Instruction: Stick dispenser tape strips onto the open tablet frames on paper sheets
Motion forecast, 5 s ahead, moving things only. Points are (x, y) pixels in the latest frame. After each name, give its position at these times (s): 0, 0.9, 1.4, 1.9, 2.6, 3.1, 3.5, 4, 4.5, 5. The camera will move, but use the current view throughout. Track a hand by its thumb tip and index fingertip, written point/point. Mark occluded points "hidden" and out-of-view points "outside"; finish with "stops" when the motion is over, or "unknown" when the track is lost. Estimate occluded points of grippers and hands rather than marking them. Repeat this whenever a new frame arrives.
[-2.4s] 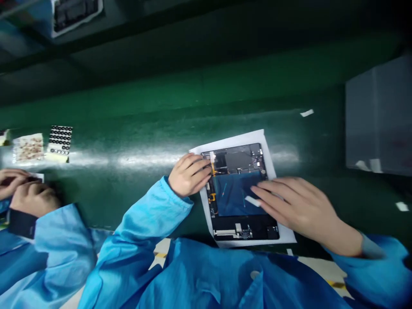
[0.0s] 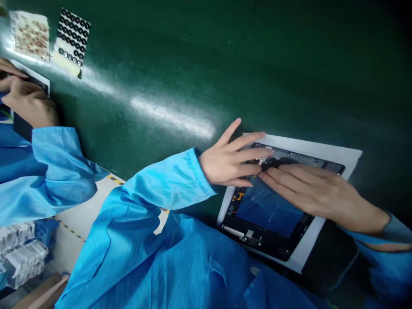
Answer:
white tape strip: (256, 174) (266, 169) (266, 169) hidden hidden hidden hidden hidden hidden hidden
white tape strip: hidden hidden outside outside (294, 206) (299, 199) (296, 203) (293, 206) (293, 207) (301, 202)
left hand: (253, 184)/(258, 170) (249, 179)/(257, 172) (243, 168)/(265, 166) (269, 177)/(282, 176) (313, 174)/(304, 174) (312, 171)/(310, 173) (310, 171)/(308, 174) (316, 173)/(311, 175) (324, 181)/(304, 177) (325, 187)/(306, 182)
right hand: (285, 181)/(263, 177) (290, 182)/(268, 175) outside unknown

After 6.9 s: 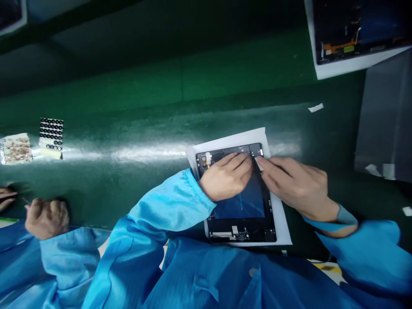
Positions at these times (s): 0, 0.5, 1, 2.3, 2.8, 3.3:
open black tablet frame: (364, 24) (364, 24) (364, 24) outside (293, 206) (272, 208)
white paper sheet: (360, 31) (360, 31) (360, 31) (325, 2) (289, 211) (270, 202)
white tape strip: (259, 163) (255, 163) (158, 117) stops
white tape strip: hidden hidden hidden outside outside (243, 166)
left hand: (250, 174)/(253, 165) (249, 173)/(253, 165) (235, 183)/(238, 171) (348, 29)/(334, 40) (246, 235)/(241, 228) (246, 206)/(235, 186)
right hand: (264, 167)/(258, 162) (263, 169)/(257, 164) (266, 183)/(256, 171) outside outside (255, 175)/(251, 169)

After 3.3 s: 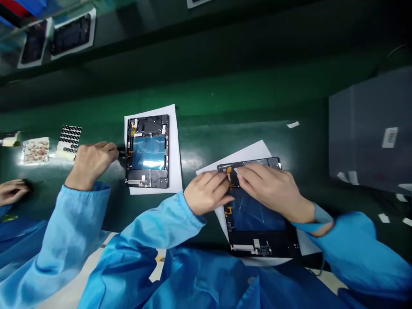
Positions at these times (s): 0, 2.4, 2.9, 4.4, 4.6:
white tape strip: hidden (244, 202) (240, 180) (246, 210) (245, 206)
white tape strip: hidden (243, 209) (239, 186) (250, 216) (248, 212)
left hand: (237, 208)/(228, 190) (228, 190)/(228, 180) (229, 193)/(229, 186) (231, 201)/(237, 186) (232, 201)/(237, 186)
right hand: (245, 180)/(241, 174) (265, 218)/(253, 207) (252, 187)/(242, 183) (251, 203)/(240, 183) (250, 201)/(240, 182)

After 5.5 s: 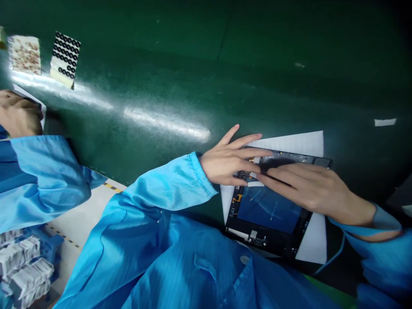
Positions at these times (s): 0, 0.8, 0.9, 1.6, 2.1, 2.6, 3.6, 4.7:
white tape strip: (256, 184) (255, 181) (255, 182) (258, 182) (257, 181) (255, 179) hidden (300, 202)
left hand: (244, 183)/(256, 175) (245, 185)/(256, 174) (247, 186)/(254, 175) (247, 181)/(254, 176) (245, 182)/(259, 177) (246, 182)/(258, 170) (317, 229)/(293, 205) (321, 186)/(298, 186)
right hand: (279, 179)/(261, 179) (276, 179)/(258, 175) (277, 180)/(259, 176) (284, 179)/(266, 177) (284, 192)/(265, 184) (280, 190)/(261, 183) (339, 234)/(344, 233) (305, 204)/(312, 196)

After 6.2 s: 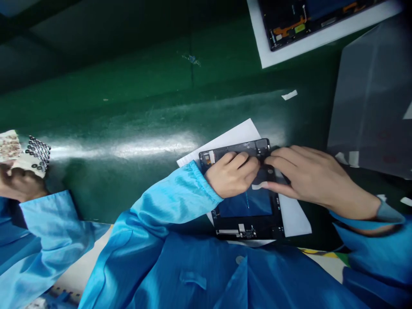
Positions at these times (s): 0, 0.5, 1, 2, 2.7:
white tape strip: (258, 186) (261, 190) (260, 187) (263, 160) (264, 160)
left hand: (253, 173)/(258, 163) (254, 172)/(260, 162) (253, 172)/(260, 163) (257, 165)/(255, 166) (195, 208)/(208, 195)
right hand: (260, 182)/(266, 165) (265, 184)/(263, 163) (265, 182)/(260, 157) (265, 169)/(262, 164) (259, 182)/(259, 161)

